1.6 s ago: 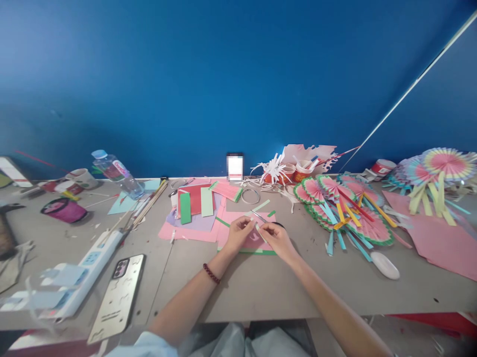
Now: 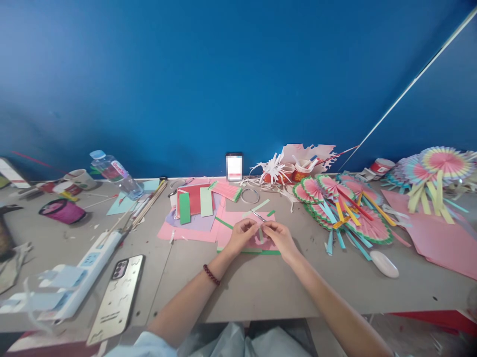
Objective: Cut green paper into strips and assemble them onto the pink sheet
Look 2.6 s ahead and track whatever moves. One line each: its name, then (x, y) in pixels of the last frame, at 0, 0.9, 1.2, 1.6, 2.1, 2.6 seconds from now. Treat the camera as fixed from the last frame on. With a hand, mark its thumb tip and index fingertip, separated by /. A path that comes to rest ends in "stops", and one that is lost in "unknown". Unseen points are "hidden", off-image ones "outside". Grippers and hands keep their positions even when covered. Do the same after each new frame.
small light green paper strip: (260, 232) (260, 221) (260, 220) (261, 228) (260, 225) (253, 223)
thin white tape backing strip: hidden hidden hidden hidden (265, 222) (285, 206)
right hand: (260, 225)/(262, 230) (266, 225)/(261, 226) (266, 225)/(259, 224) (266, 226)/(259, 226) (266, 224)/(262, 226) (289, 207)/(289, 211)

